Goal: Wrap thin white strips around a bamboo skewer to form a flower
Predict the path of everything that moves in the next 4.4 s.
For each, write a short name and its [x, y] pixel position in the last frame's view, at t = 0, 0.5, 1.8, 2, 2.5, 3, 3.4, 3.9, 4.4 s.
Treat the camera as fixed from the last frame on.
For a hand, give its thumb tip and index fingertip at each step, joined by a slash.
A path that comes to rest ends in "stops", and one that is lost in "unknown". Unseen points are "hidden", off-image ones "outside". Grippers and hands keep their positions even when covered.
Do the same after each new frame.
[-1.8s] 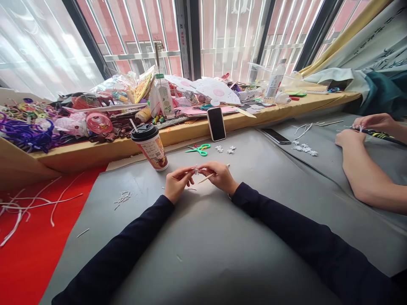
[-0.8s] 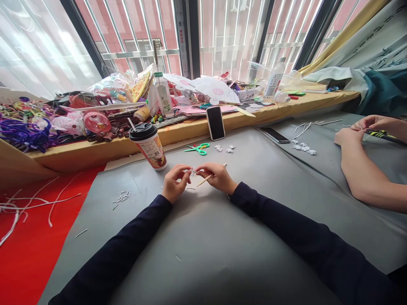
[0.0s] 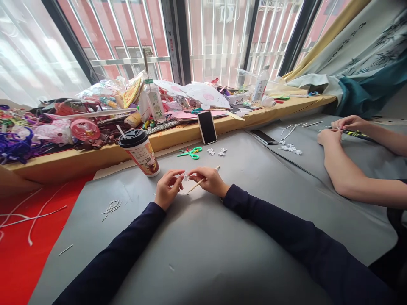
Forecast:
bamboo skewer: [203, 180] [204, 181] [202, 182] [203, 179] [201, 179] [201, 166] stops
white strip flower in progress: [186, 176] [187, 177] [187, 177] [188, 175] [188, 178] [171, 165] [174, 166] [174, 165] [178, 169]
left hand: [184, 178]/[185, 173] [185, 180]/[186, 175] [186, 181]/[187, 174] [185, 180]/[188, 175] [185, 180]/[186, 177] [173, 168]/[169, 167] [175, 168]/[173, 169] [174, 168]/[173, 168] [177, 170]/[176, 169]
right hand: [190, 178]/[188, 175] [191, 179]/[189, 176] [192, 177]/[191, 175] [191, 177]/[190, 174] [190, 178]/[190, 175] [205, 160]/[204, 150] [210, 153]/[211, 152] [225, 132]/[224, 139] [191, 171]/[186, 171]

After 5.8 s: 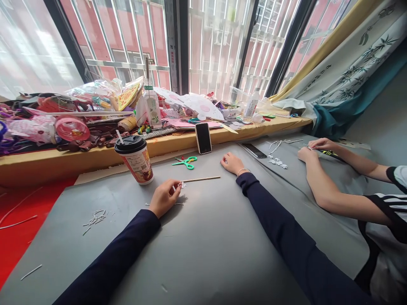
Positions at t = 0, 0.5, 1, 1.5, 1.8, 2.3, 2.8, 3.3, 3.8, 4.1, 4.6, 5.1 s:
left hand: [181, 187]/[182, 186] [182, 186]/[183, 185] [182, 186]/[183, 184] [180, 184]/[180, 182] [177, 182]/[177, 180] [175, 182]/[177, 176] [175, 182]/[178, 177] [175, 182]/[177, 179] [175, 183]/[176, 181] [175, 183]/[176, 175] [174, 182]/[176, 181] [175, 182]/[175, 183]
right hand: [221, 161]/[223, 162] [216, 165]/[216, 158] [224, 151]/[222, 156] [192, 166]/[187, 164] [180, 181]/[176, 174] [181, 180]/[177, 176] [182, 180]/[177, 177] [181, 182]/[178, 180] [181, 183]/[179, 181] [181, 182]/[178, 180] [180, 184]/[177, 183] [180, 182]/[181, 183]

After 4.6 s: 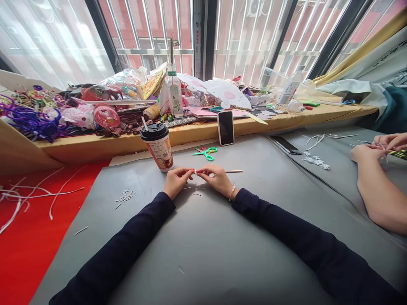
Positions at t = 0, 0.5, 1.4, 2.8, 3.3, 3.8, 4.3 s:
right hand: [199, 174]/[197, 174] [199, 172]/[200, 174] [200, 173]/[199, 176] [200, 174]/[200, 177] [199, 176]/[199, 178] [200, 179]/[201, 182] [201, 181]/[206, 186]

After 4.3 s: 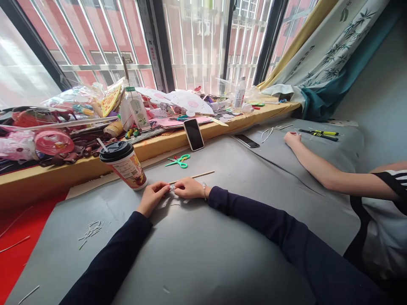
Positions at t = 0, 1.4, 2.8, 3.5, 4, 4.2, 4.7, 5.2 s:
left hand: [171, 186]/[171, 188] [170, 185]/[170, 180] [172, 188]/[169, 182] [171, 188]/[170, 184] [172, 191]/[172, 188] [172, 193]/[172, 191] [172, 195]/[173, 192] [172, 190]/[170, 186]
right hand: [177, 190]/[182, 194] [175, 187]/[170, 179] [174, 185]/[175, 180] [176, 185]/[176, 185] [176, 187]/[175, 186] [178, 188]/[176, 188] [178, 190]/[177, 190] [177, 186]/[176, 185]

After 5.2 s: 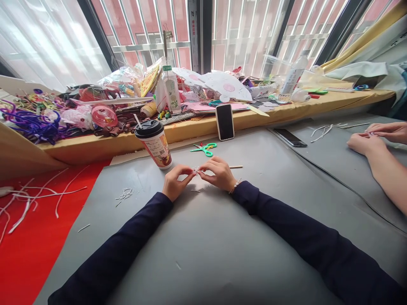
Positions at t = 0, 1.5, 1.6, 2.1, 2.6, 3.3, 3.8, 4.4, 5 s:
bamboo skewer: [231, 167] [231, 167] [231, 167] [231, 167] [217, 149] [207, 157] [202, 176] [199, 182] [205, 170]
white strip flower in progress: [196, 172] [198, 175] [198, 175] [195, 172] [189, 167] [190, 168] [192, 171] [191, 175] [191, 171]
left hand: [195, 176]/[194, 172] [196, 173]/[198, 173] [197, 173]/[198, 173] [194, 172]/[196, 172] [189, 167]/[189, 166] [191, 169]/[191, 168] [194, 173]/[195, 174] stops
right hand: [200, 173]/[200, 172] [200, 173]/[200, 171] [200, 173]/[200, 172] [200, 175]/[197, 172] [217, 154]/[213, 153] [205, 154]/[204, 157] [196, 170]/[203, 168] [197, 174]/[200, 174] [205, 159]/[206, 159]

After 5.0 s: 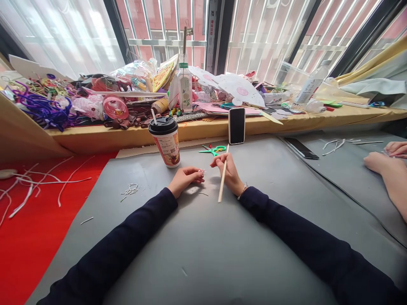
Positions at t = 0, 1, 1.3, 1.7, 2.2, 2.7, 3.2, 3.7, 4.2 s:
bamboo skewer: [224, 174] [239, 193] [239, 193] [236, 197] [239, 194] [238, 199] [240, 198] [241, 199] [243, 199]
right hand: [218, 161]/[219, 162] [207, 175]/[208, 175] [207, 175]/[208, 174] [207, 177]/[208, 177] [207, 175]/[206, 175] [205, 178]/[204, 176] [207, 176]/[205, 176] stops

